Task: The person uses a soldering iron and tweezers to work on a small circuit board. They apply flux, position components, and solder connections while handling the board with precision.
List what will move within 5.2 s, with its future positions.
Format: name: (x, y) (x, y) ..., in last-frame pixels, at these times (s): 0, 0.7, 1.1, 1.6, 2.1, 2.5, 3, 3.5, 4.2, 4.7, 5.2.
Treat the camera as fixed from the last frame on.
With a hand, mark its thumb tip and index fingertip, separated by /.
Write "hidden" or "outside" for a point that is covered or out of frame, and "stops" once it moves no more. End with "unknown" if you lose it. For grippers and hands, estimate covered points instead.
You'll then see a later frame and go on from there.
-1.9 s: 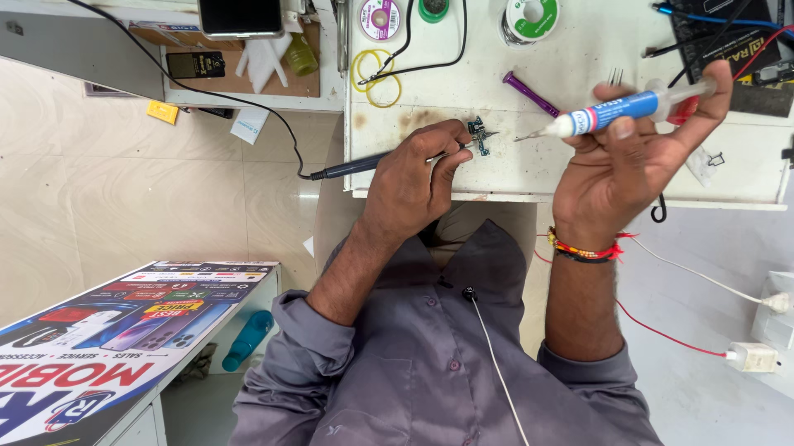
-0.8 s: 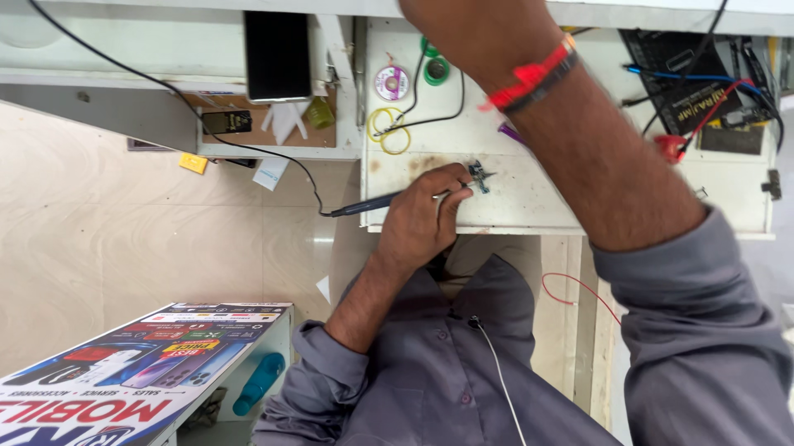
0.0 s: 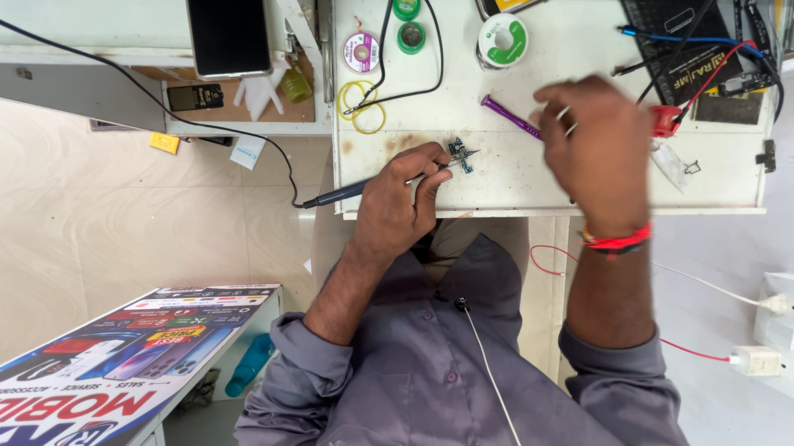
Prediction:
black tweezers: (572, 199) (583, 145) (614, 161) (586, 167) (558, 161) (532, 167) (526, 176) stops
right hand: (535, 110)/(537, 94) (578, 164)/(598, 137) (608, 177)/(612, 159) (608, 180)/(603, 168) (540, 159)/(549, 151) (513, 161)/(519, 153) (506, 167)/(511, 161) stops

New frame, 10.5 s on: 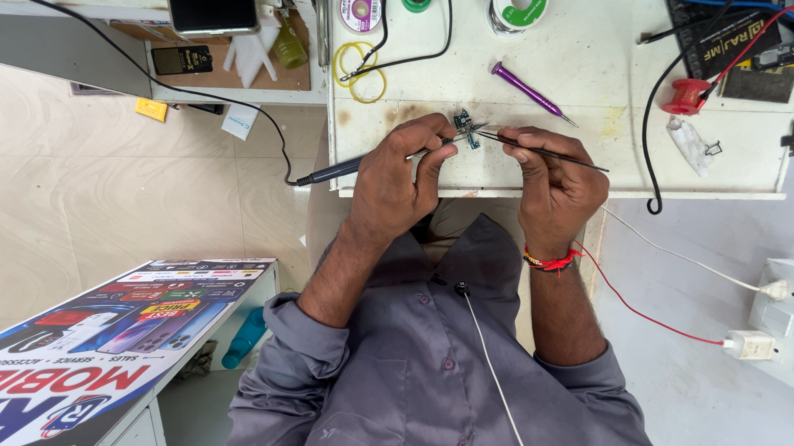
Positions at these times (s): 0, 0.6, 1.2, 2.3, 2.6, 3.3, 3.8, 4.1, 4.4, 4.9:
black tweezers: (545, 151) (544, 151) (544, 150) (545, 151) (545, 151) (547, 151) (545, 151) (545, 151) (547, 151) (565, 148)
right hand: (519, 142)/(518, 140) (518, 142)/(520, 138) (519, 142)/(518, 139) (520, 142)/(519, 139) (520, 142)/(519, 139) (522, 141)/(523, 139) (519, 141)/(521, 137) (519, 141)/(519, 139) (523, 142)/(525, 139) (544, 140)/(553, 133)

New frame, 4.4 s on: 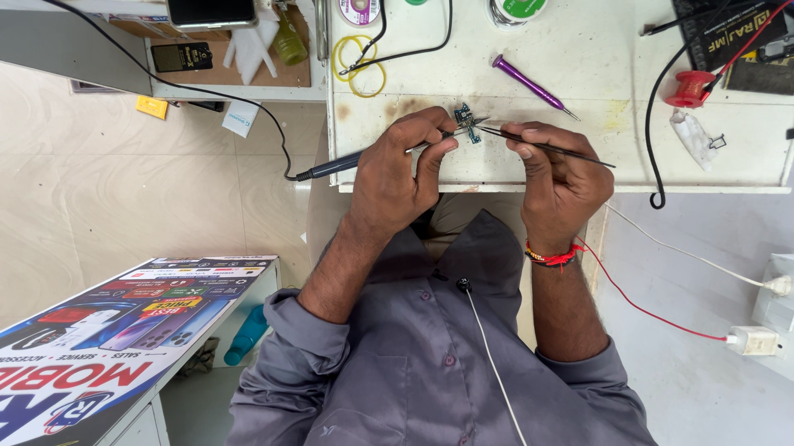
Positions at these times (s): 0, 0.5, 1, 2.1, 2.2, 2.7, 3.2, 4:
black tweezers: (547, 146) (565, 143) (565, 144) (554, 118) (553, 117) (557, 120) (551, 117) (654, 215)
silver tweezers: (429, 142) (416, 139) (410, 142) (380, 130) stops
small blue circuit board: (466, 123) (465, 120) (453, 115) (453, 120) (452, 121) (452, 119) (454, 119) (514, 214)
left hand: (452, 143)/(432, 133) (438, 138)/(409, 131) (433, 139)/(403, 133) (393, 132)/(361, 126) stops
right hand: (523, 138)/(525, 135) (544, 135)/(553, 128) (545, 136)/(552, 130) (531, 112)/(532, 112) (530, 112)/(530, 110) (537, 114)/(535, 113) (530, 113)/(529, 110) (652, 215)/(641, 216)

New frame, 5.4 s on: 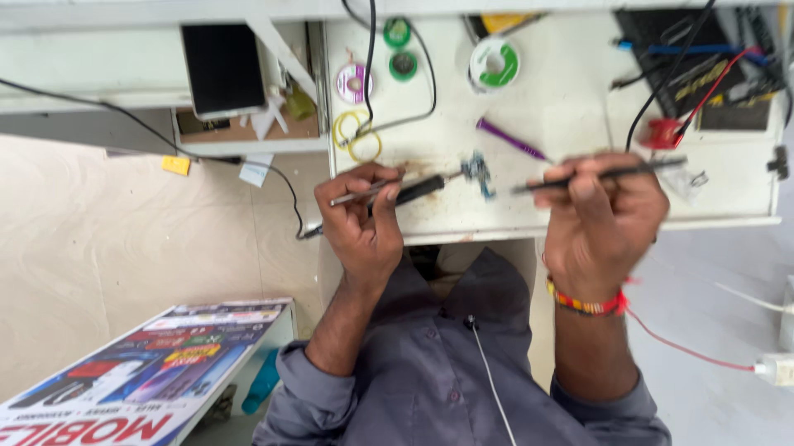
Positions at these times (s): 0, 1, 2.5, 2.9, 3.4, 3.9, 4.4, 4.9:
black tweezers: (600, 176) (625, 233) (619, 221) (594, 203) (765, 74) outside outside (616, 69)
silver tweezers: (376, 191) (383, 189) (386, 191) (388, 186) (391, 187) stops
small blue circuit board: (478, 173) (488, 236) (490, 224) (482, 196) (619, 15) outside outside outside
left hand: (393, 187)/(364, 184) (395, 190)/(370, 187) (397, 190)/(372, 186) (402, 187)/(376, 183) (405, 189)/(380, 183) (409, 191)/(384, 185) stops
right hand: (584, 175)/(581, 171) (623, 239)/(613, 229) (614, 224)/(606, 218) (589, 205)/(586, 200) (743, 63)/(733, 68) outside outside (581, 48)/(610, 36)

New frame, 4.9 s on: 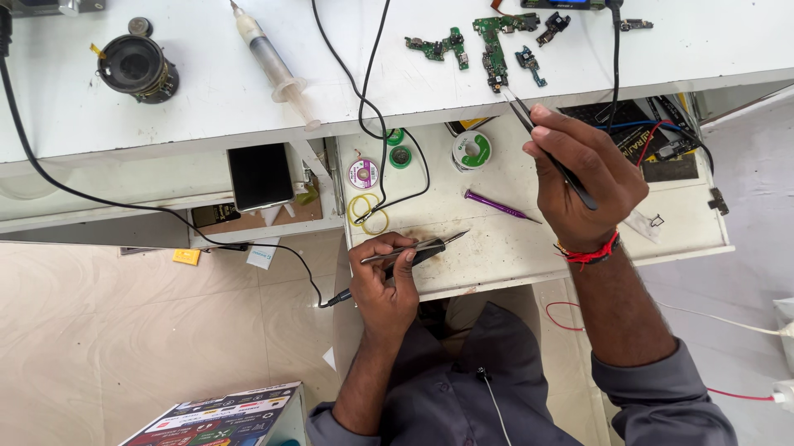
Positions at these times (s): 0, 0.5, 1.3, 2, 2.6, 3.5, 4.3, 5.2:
black tweezers: (551, 152) (541, 145) (585, 187) (603, 279) (613, 288) (583, 402) (607, 434) (577, 295)
silver tweezers: (397, 251) (399, 252) (396, 248) (400, 248) (400, 247) (405, 245) (406, 246) (388, 270)
long dark green circuit board: (493, 56) (493, 56) (495, 177) (497, 298) (505, 308) (513, 376) (533, 405) (496, 295)
left hand: (409, 252)/(389, 248) (409, 251)/(389, 247) (406, 249)/(387, 245) (408, 247)/(387, 242) (410, 245)/(389, 243) (413, 244)/(392, 240) (413, 243)/(394, 240) (399, 266)/(371, 269)
right hand: (524, 140)/(541, 132) (521, 131)/(530, 127) (593, 189)/(581, 183) (610, 277)/(592, 281) (619, 288)/(606, 292) (604, 374)/(620, 394) (644, 373)/(652, 379) (577, 296)/(572, 289)

